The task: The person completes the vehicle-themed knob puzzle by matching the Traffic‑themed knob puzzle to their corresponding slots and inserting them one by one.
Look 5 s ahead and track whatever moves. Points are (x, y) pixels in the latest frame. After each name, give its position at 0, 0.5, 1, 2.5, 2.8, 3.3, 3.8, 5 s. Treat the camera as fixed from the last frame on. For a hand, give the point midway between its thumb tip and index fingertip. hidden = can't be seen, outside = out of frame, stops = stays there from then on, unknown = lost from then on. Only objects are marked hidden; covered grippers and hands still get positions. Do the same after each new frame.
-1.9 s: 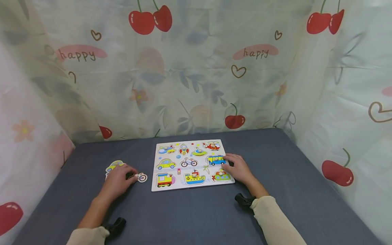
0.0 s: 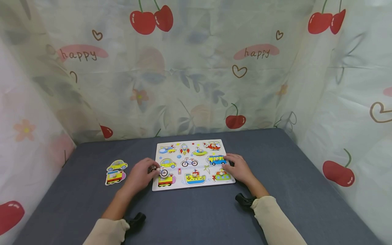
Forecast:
bicycle puzzle piece: (160, 171) (171, 170) (180, 166) (190, 161) stops
left hand: (161, 168) (172, 167) (181, 161) (191, 158) (190, 160) (190, 160) (189, 160) (157, 166)

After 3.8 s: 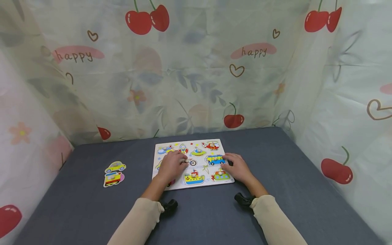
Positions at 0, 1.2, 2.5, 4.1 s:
left hand: (188, 160) (155, 166) (128, 161) (122, 159)

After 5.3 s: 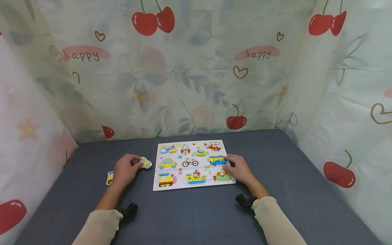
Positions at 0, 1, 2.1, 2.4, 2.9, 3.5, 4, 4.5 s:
yellow car puzzle piece: (142, 163) (157, 166) (168, 163) stops
left hand: (143, 160) (158, 163) (169, 160) (170, 160) (171, 161) (170, 161) (164, 162) (155, 168)

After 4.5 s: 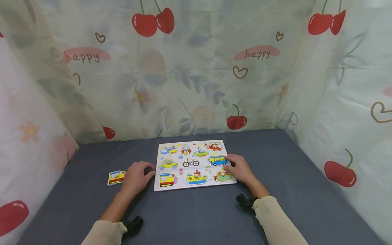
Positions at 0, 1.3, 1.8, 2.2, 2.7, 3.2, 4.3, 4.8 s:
red and yellow train puzzle piece: (117, 177) (118, 176) (119, 177) (119, 178) (119, 177) (119, 177) (139, 178) (149, 179)
left hand: (156, 169) (127, 172) (123, 172) (122, 174) (122, 174) (122, 174) (142, 174) (152, 175)

